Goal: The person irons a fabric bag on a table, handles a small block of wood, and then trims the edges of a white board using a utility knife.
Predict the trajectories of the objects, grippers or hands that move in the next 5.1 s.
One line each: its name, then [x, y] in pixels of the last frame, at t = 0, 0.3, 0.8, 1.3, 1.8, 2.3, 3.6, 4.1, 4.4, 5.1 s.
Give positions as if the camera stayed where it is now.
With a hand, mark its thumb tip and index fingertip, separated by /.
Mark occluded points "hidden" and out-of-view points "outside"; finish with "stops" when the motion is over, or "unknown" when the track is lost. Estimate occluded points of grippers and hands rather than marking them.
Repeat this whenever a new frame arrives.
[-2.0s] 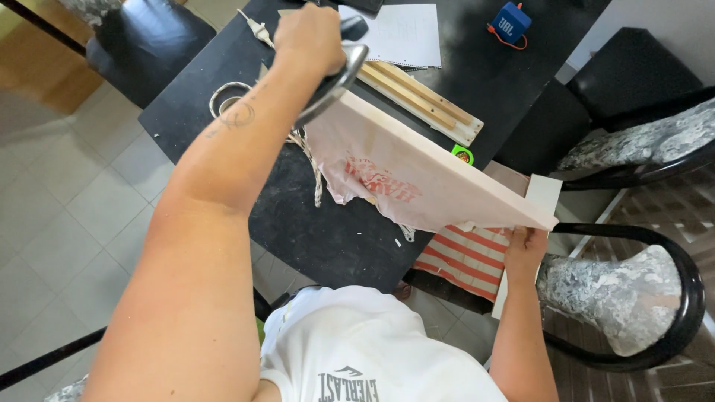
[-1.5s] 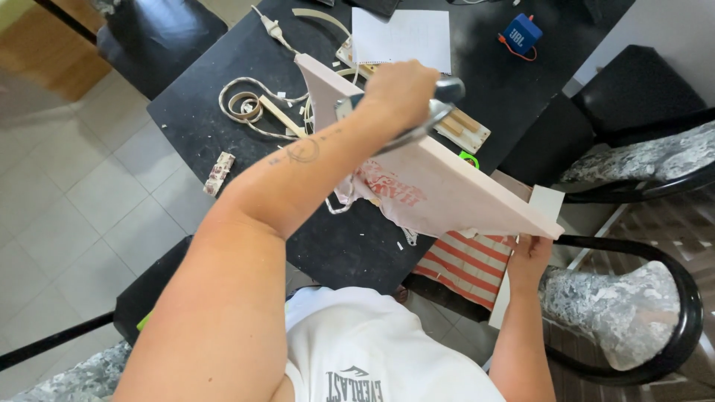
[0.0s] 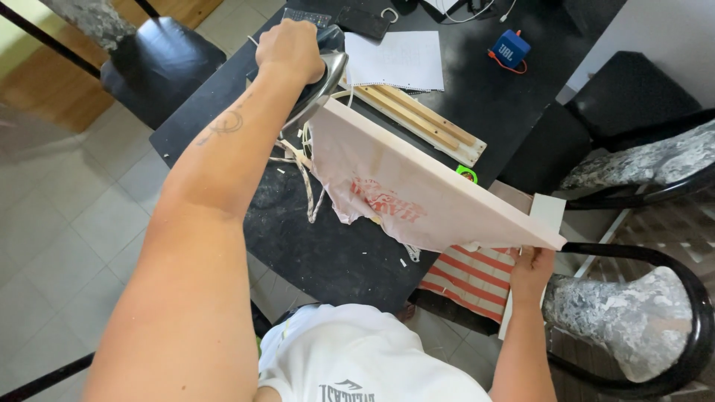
clothes iron: [313, 74] [311, 81] [310, 76] [307, 70] [314, 94] [428, 138] [556, 227] [556, 224] [515, 193] [315, 81]
left hand: [302, 62]/[305, 53] [298, 69]/[304, 60] [299, 61]/[303, 50] [294, 57]/[297, 44] [307, 77]/[310, 70] [427, 128]/[435, 125] [580, 223]/[579, 224] [578, 220]/[576, 227] [534, 186]/[536, 188] [317, 66]/[311, 55]
right hand: [529, 244]/[538, 228] [529, 241]/[538, 227] [527, 243]/[537, 227] [530, 242]/[538, 227] [531, 237]/[536, 223] [509, 248]/[523, 240] [503, 235]/[502, 223] [521, 244]/[524, 225] [519, 240]/[523, 226] [527, 235]/[536, 220]

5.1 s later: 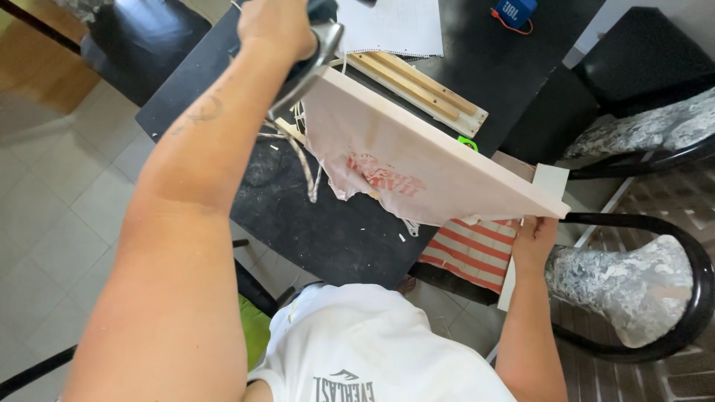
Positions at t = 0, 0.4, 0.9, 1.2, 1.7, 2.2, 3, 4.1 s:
clothes iron: [304, 54] [323, 77] [476, 150] [530, 189] [557, 203] [556, 202] [556, 199] [434, 127]
left hand: [305, 36]/[298, 23] [320, 53]/[322, 40] [482, 134]/[496, 137] [551, 179]/[555, 179] [583, 198]/[583, 199] [584, 196]/[582, 197] [590, 193]/[587, 196] [436, 106]/[440, 107]
right hand: [531, 211]/[541, 195] [527, 217]/[536, 200] [516, 218]/[513, 223] [518, 215]/[520, 198] [499, 210]/[500, 197] [499, 208]/[501, 194] [501, 212]/[507, 198] [520, 215]/[527, 197]

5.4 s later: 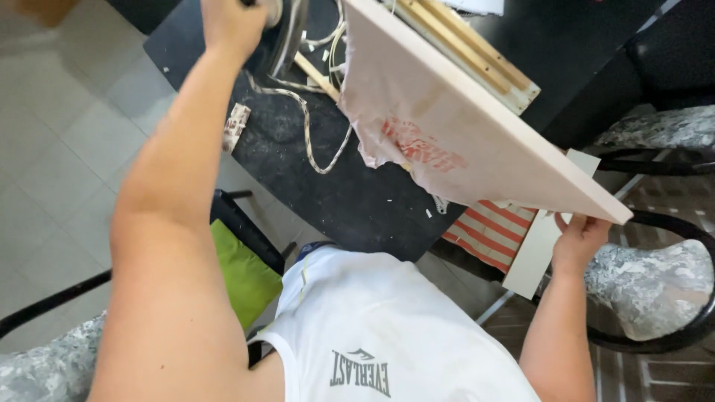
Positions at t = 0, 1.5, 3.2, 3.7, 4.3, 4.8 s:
clothes iron: [279, 28] [259, 128] stops
pale pink cloth with red print: [441, 128] [441, 128] [367, 44] [310, 39] [250, 34] [250, 34]
long wooden stick: [318, 78] [318, 78] [318, 78] [318, 78] [344, 108] [340, 139]
left hand: [260, 17]/[249, 6] [256, 157]/[239, 147] outside unknown
right hand: [583, 207]/[600, 195] [535, 229]/[535, 222] [574, 213]/[593, 213] [494, 210]/[506, 212] [376, 148]/[383, 143] [406, 227]/[413, 223]

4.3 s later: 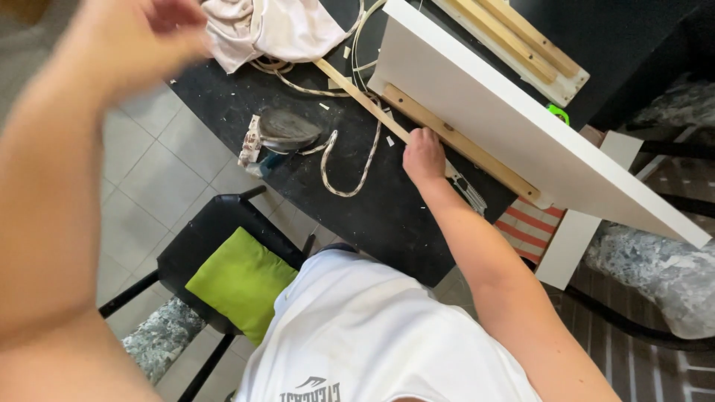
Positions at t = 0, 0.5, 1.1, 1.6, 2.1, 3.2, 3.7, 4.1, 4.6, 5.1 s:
long wooden stick: [378, 114] [401, 179] [612, 246] [670, 276] [675, 280] [676, 264] [684, 332] [652, 333] outside [651, 243]
left hand: [210, 49]/[204, 30] [397, 159]/[386, 123] [551, 218]/[583, 188] [601, 234]/[673, 219] [614, 238]/[677, 223] [624, 231]/[681, 205] [651, 259]/[650, 249] [611, 287]/[630, 255] [632, 258]/[705, 247] [589, 220]/[655, 191]
right hand: [406, 146]/[414, 140] [448, 236]/[456, 232] [586, 272]/[605, 245] [630, 223]/[638, 215] [628, 221]/[633, 207] [629, 225]/[632, 210] outside outside [644, 227]/[648, 209] [638, 221]/[643, 213]

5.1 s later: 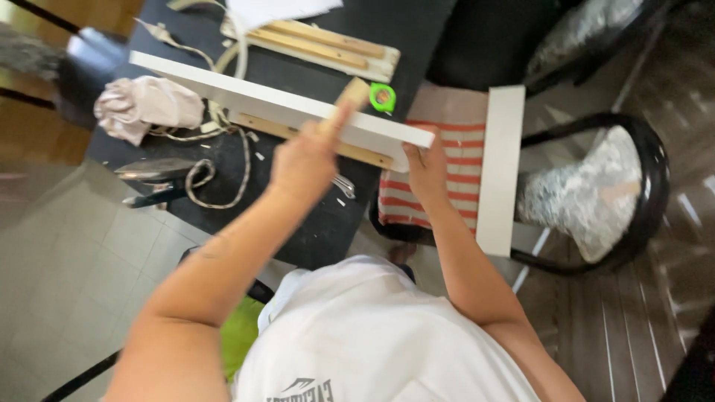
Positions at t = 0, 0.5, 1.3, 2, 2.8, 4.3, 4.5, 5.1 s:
long wooden stick: [318, 140] [260, 140] [141, 93] [136, 77] [183, 95] [308, 141] [343, 155] [359, 158]
left hand: [327, 147]/[349, 103] [281, 134]/[288, 90] [150, 86]/[130, 44] [142, 73]/[124, 33] [189, 107]/[193, 44] [325, 146]/[337, 111] [351, 157]/[369, 123] [368, 163]/[400, 118]
right hand: [409, 140]/[414, 132] [416, 144]/[429, 130] [418, 139]/[431, 131] [414, 141]/[434, 127] [419, 139]/[432, 128] [398, 140]/[408, 134] [398, 142]/[409, 133] [400, 144]/[406, 138]

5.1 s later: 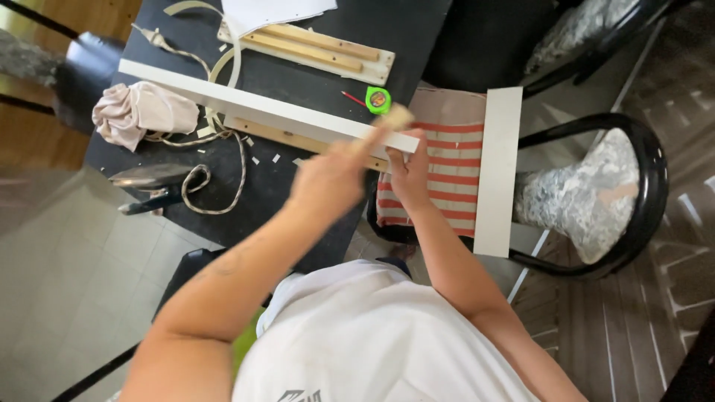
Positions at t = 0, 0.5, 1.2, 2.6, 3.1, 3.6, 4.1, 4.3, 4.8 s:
clothes iron: [152, 185] [152, 185] [152, 185] [152, 185] [152, 185] [152, 185] [155, 171] stops
long wooden stick: [346, 162] [361, 167] [369, 163] [67, 216] [112, 174] [129, 150] [111, 160] stops
silver utility knife: [299, 163] [299, 163] [299, 163] [299, 163] [299, 163] [299, 163] [299, 163] [299, 163] [320, 173]
left hand: [356, 167]/[386, 122] [372, 169]/[406, 131] [376, 172]/[399, 151] [62, 227]/[43, 229] [140, 157]/[140, 152] [130, 156]/[120, 144] [161, 194]/[151, 184] [165, 192]/[148, 180] [168, 229]/[165, 229]
right hand: [389, 146]/[395, 140] [393, 146]/[409, 117] [388, 152]/[398, 133] [408, 138]/[426, 122] [398, 155]/[411, 153] [390, 170]/[394, 172] [397, 172]/[403, 173] [366, 189]/[374, 181] [345, 189]/[355, 178]

